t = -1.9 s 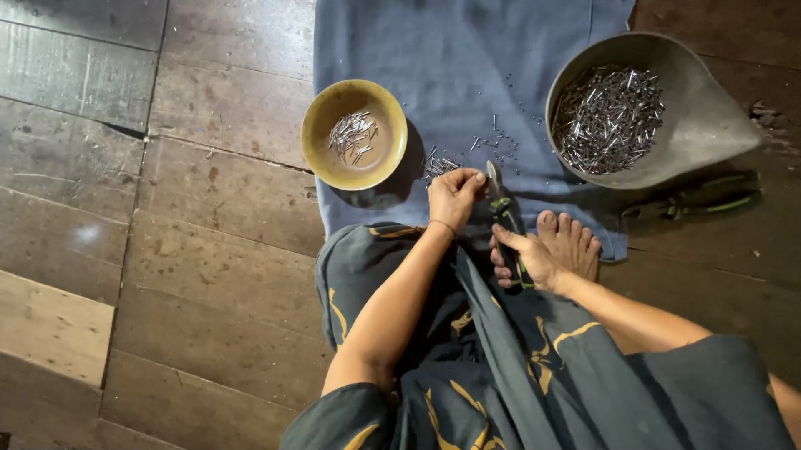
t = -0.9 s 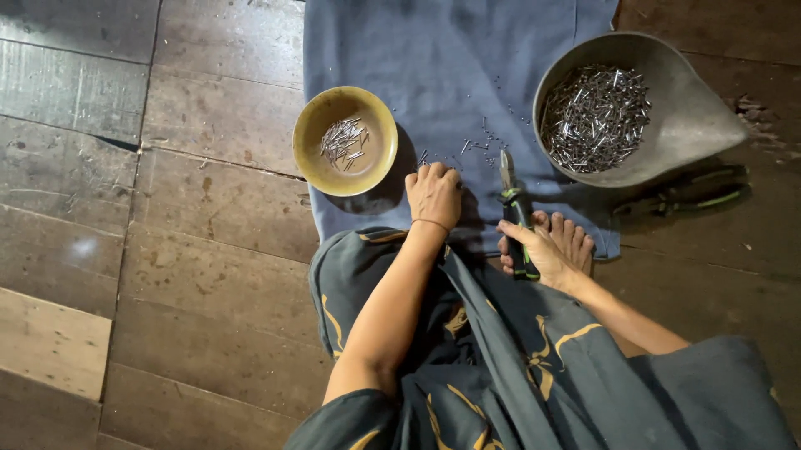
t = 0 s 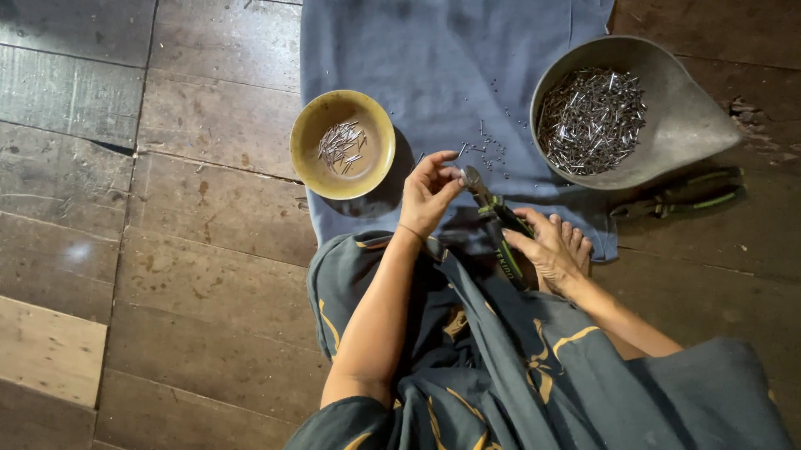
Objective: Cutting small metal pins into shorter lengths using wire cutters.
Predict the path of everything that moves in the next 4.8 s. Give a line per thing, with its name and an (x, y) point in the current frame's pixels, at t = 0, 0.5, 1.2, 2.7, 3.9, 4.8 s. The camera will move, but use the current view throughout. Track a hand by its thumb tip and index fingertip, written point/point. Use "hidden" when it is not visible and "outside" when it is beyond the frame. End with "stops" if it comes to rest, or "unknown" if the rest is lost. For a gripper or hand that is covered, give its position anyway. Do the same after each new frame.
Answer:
small metal pin: hidden hidden hidden hidden (444, 166) (456, 179)
left hand: (467, 182)/(459, 154) (472, 191)/(463, 162) (476, 185)/(471, 181) (399, 157)/(388, 151) (442, 171)/(441, 168) (460, 183)/(452, 160)
right hand: (500, 238)/(508, 219) (509, 212)/(519, 233) (525, 206)/(479, 234) (492, 227)/(497, 249) (495, 222)/(502, 247) (500, 233)/(512, 215)

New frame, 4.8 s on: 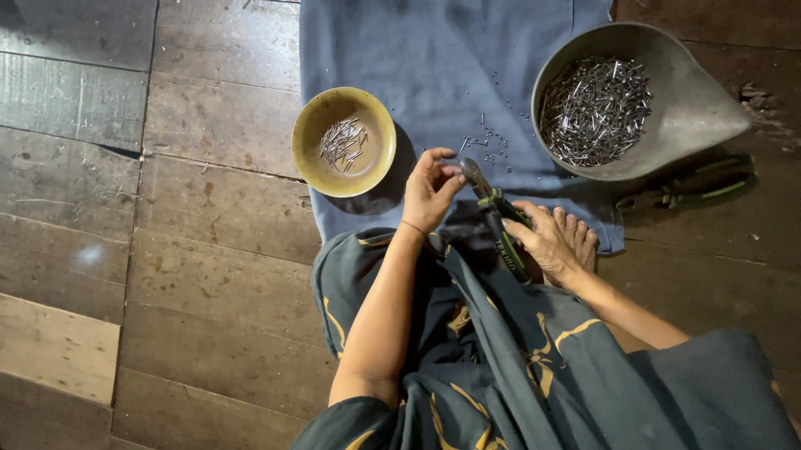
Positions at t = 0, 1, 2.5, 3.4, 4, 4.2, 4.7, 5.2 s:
black and green wire cutters: (492, 204) (492, 205) (492, 204) (496, 203) (499, 207) (498, 209) (492, 205) (520, 193)
small metal pin: (459, 172) (478, 173) (477, 175) (478, 171) (484, 176) (482, 178) (453, 163) hidden
left hand: (464, 177)/(454, 154) (479, 178)/(474, 173) (476, 177)/(474, 176) (479, 174)/(474, 170) (485, 179)/(481, 176) (482, 180)/(480, 179) (450, 167)/(451, 166) (432, 181)/(437, 178)
right hand: (505, 226)/(517, 208) (530, 195)/(479, 227) (487, 222)/(504, 243) (503, 208)/(494, 233) (485, 221)/(490, 242) (484, 231)/(486, 242) (480, 233)/(489, 245) (501, 226)/(506, 240)

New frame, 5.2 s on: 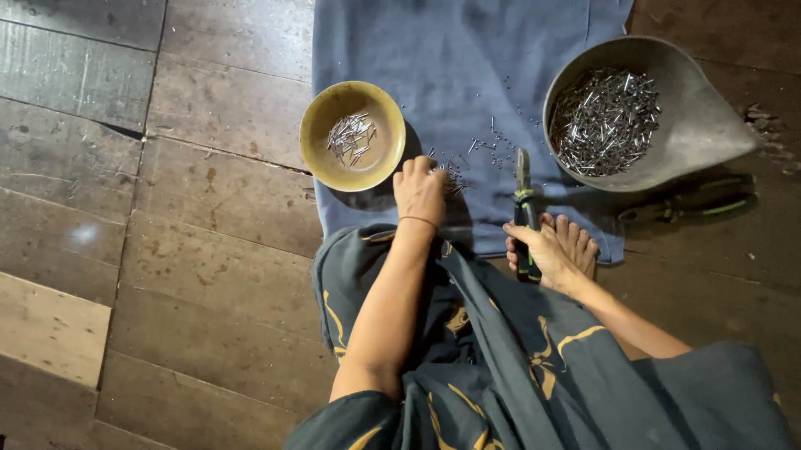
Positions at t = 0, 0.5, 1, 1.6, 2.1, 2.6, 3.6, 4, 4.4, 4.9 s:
black and green wire cutters: (524, 200) (523, 201) (515, 204) (515, 203) (530, 196) (528, 196) (497, 210) (500, 208) (504, 206) (503, 214)
small metal pin: hidden hidden hidden hidden hidden hidden (469, 169) (477, 181) (480, 176) (488, 183)
left hand: (437, 183)/(442, 180) (456, 178)/(456, 170) (458, 172)/(457, 165) (446, 165)/(451, 162) (456, 177)/(457, 168) (444, 180)/(448, 180) (464, 175)/(466, 170) (473, 184)/(475, 179) (485, 188)/(479, 169) (488, 186)/(487, 183)
right hand: (504, 231)/(508, 245) (506, 233)/(510, 242) (506, 223)/(513, 246) (525, 205)/(516, 235) (533, 201)/(514, 231) (534, 204)/(513, 236) (509, 235)/(523, 218) (541, 231)/(548, 216) (519, 211)/(504, 239) (508, 206)/(507, 243)

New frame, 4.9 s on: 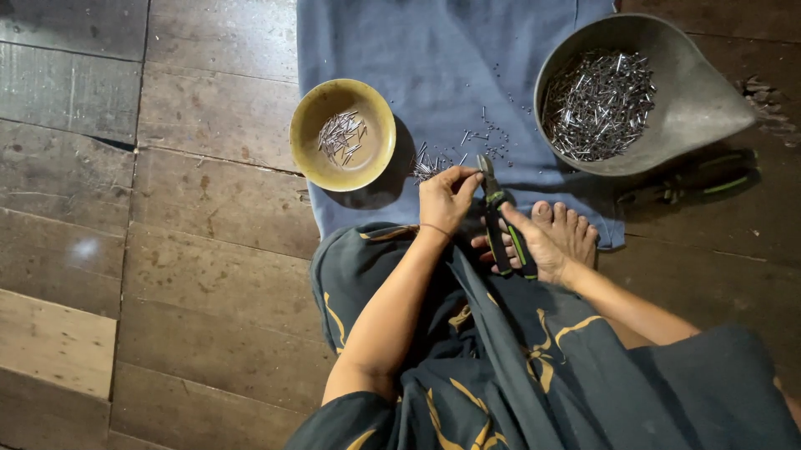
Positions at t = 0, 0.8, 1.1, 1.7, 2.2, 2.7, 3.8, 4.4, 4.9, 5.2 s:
black and green wire cutters: (496, 204) (499, 201) (515, 189) (519, 190) (519, 190) (517, 189) (505, 195) (499, 201) stops
small metal pin: hidden hidden hidden hidden hidden (465, 156) (479, 162) (484, 167) stops
left hand: (481, 176)/(480, 173) (481, 171)/(482, 170) (381, 133)/(371, 135) (461, 160)/(465, 158) (469, 166)/(468, 165) (465, 160)/(460, 143) (478, 167)/(469, 145) (483, 170)/(479, 165) (485, 171)/(486, 170) (482, 174)/(483, 174)
right hand: (500, 196)/(501, 233) (484, 223)/(487, 242) (497, 217)/(507, 238) (500, 216)/(507, 235) (502, 219)/(508, 234) (527, 206)/(524, 191) (520, 203)/(513, 213) (517, 194)/(491, 219) (493, 216)/(504, 239) (489, 232)/(535, 236)

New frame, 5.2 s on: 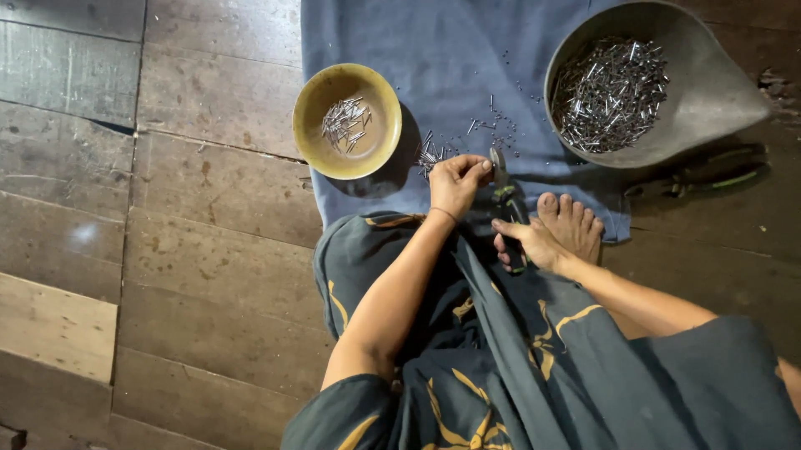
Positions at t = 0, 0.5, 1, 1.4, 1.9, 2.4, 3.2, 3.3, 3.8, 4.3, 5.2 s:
black and green wire cutters: (506, 196) (509, 187) (505, 189) (508, 188) (507, 191) (510, 195) (538, 183) stops
small metal pin: (491, 164) (481, 156) (480, 152) (489, 152) (493, 158) (498, 163) hidden hidden hidden hidden hidden
left hand: (489, 166)/(490, 166) (483, 156)/(482, 151) (483, 157)/(483, 152) (488, 156)/(486, 151) (490, 161)/(486, 155) (496, 164)/(493, 160) (428, 135)/(430, 131) (447, 144)/(453, 141) (460, 150)/(459, 154) (473, 139)/(474, 124) (444, 164)/(446, 158)
right hand: (495, 225)/(541, 230) (510, 213)/(533, 184) (515, 213)/(517, 192) (517, 198)/(508, 207) (529, 185)/(497, 207) (495, 210)/(498, 237) (511, 201)/(514, 228) (509, 204)/(513, 230) stops

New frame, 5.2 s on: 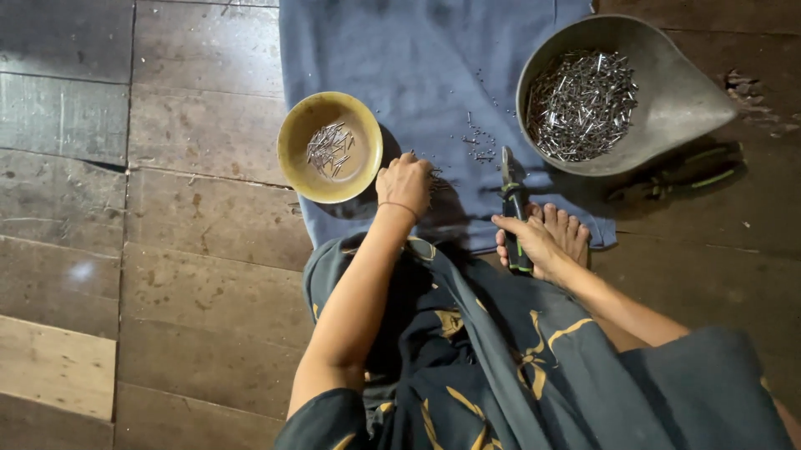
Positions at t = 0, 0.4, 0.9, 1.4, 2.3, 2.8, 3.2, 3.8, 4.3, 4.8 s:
black and green wire cutters: (512, 195) (512, 195) (508, 196) (489, 201) (487, 202) (480, 205) (482, 208) (477, 207) (479, 208) (486, 207)
small metal pin: hidden hidden hidden (431, 180) (457, 175) (457, 174) (464, 178) (462, 171) (465, 171) (471, 173)
left hand: (427, 179)/(429, 173) (432, 179)/(433, 180) (414, 184)/(418, 172) (430, 181)/(412, 165) (455, 182)/(427, 157) (459, 178)/(452, 172) (461, 179)/(455, 176) (463, 176)/(460, 175) (464, 178)/(461, 178) (472, 176)/(469, 177)
right hand: (492, 219)/(498, 243) (489, 220)/(498, 243) (489, 220)/(498, 242) (495, 224)/(503, 225) (521, 230)/(543, 210) (505, 206)/(515, 223) (485, 224)/(524, 223) (485, 221)/(504, 230) (484, 216)/(530, 226) (474, 229)/(523, 230)

